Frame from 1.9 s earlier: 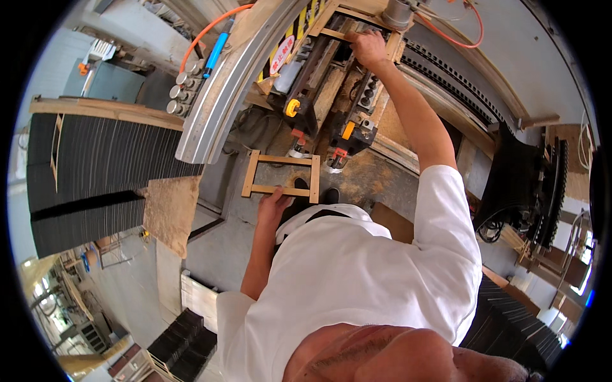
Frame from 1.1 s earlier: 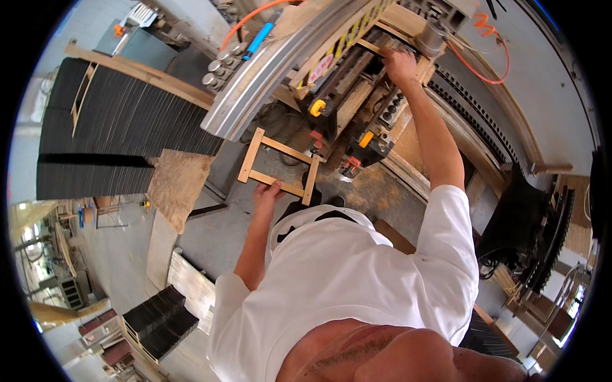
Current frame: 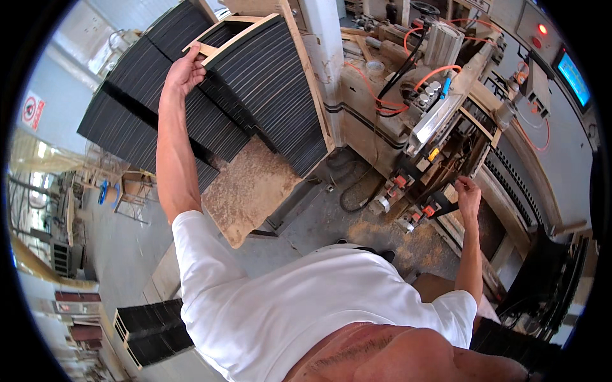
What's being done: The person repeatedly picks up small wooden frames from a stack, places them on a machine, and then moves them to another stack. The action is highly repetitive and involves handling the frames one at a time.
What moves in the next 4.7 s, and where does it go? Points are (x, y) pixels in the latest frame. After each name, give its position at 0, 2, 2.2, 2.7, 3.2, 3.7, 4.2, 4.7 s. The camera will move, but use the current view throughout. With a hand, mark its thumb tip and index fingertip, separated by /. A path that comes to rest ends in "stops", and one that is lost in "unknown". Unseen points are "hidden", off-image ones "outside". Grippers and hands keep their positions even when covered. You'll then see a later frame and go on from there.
small wooden frame: (480, 118) (480, 118) (477, 121) (452, 175) (413, 201) (385, 208) (380, 198) (275, 134)
small wooden frame: hidden hidden (558, 195) (476, 136) (475, 118) (477, 116) (478, 116) (484, 120)
left hand: (199, 46)/(205, 57) (468, 120)/(467, 127) (466, 119)/(466, 124) (430, 181)/(432, 185) (393, 209)/(394, 212) (374, 217)/(372, 219) (365, 212)/(365, 215) (235, 170)/(245, 169)

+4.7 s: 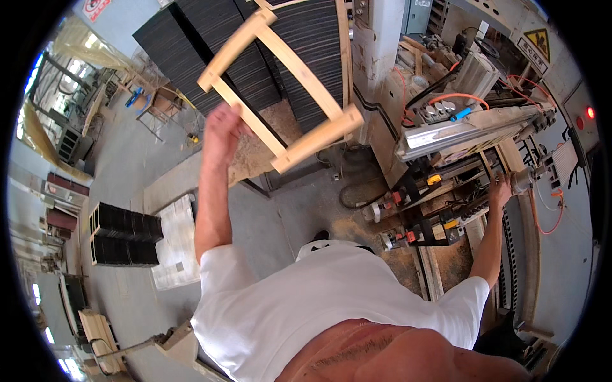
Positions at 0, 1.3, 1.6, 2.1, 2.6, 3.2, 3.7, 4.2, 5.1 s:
small wooden frame: (279, 91) outside outside outside stops
small wooden frame: (497, 172) (495, 172) (495, 172) (495, 172) (495, 172) (466, 186) (400, 206) (374, 204) (350, 185)
small wooden frame: hidden hidden hidden hidden hidden (492, 218) (483, 172) (490, 163) (491, 162)
left hand: (236, 108)/(245, 111) (299, 3)/outside outside (404, 209)/(408, 207) (480, 178)/(475, 179) (456, 186)/(457, 189) (377, 205)/(382, 204) (360, 207)/(361, 207) (336, 194)/(337, 189)
right hand: (493, 176)/(496, 170) (422, 278)/(426, 275) (456, 342)/(465, 340) unknown

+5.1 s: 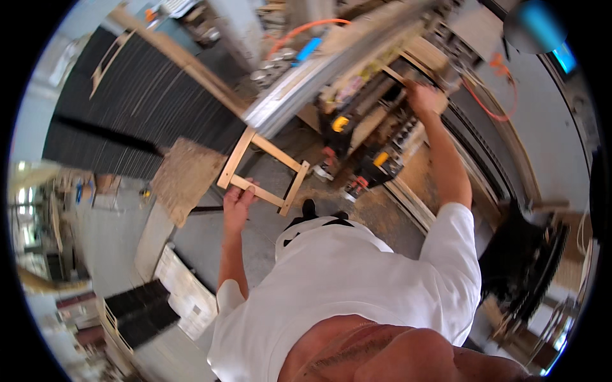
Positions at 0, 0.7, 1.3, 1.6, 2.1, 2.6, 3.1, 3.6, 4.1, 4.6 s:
small wooden frame: (263, 171) (99, 60) (106, 59) stops
small wooden frame: (413, 73) (421, 81) (421, 81) (421, 81) (421, 81) (421, 81) (418, 79) (364, 144) (313, 165) (305, 175)
small wooden frame: hidden hidden hidden hidden hidden hidden (472, 225) (409, 100) (413, 78) (414, 75)
left hand: (252, 188)/(252, 182) (79, 83)/(83, 80) (72, 68)/(71, 67) (197, 145)/(202, 138) (330, 239)/(334, 233) (384, 132)/(386, 134) (408, 80)/(408, 85) (347, 157)/(353, 156) (295, 183)/(301, 181) (295, 188)/(297, 189)
right hand: (409, 90)/(407, 84) (307, 144)/(307, 137) (345, 195)/(348, 189) (414, 261)/(429, 249) unknown

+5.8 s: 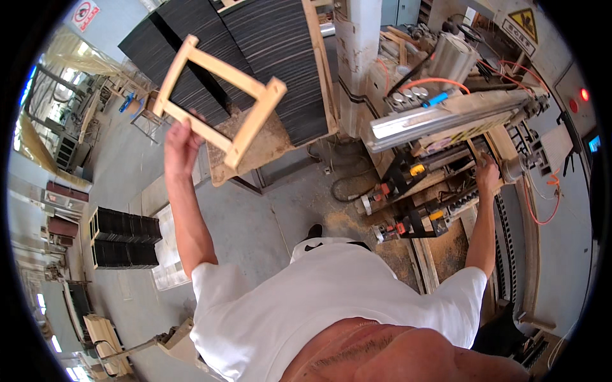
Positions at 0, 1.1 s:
small wooden frame: (219, 100) outside
left hand: (187, 121)/(197, 114) (238, 5)/(232, 7)
right hand: (481, 160)/(483, 154) (395, 243)/(398, 240)

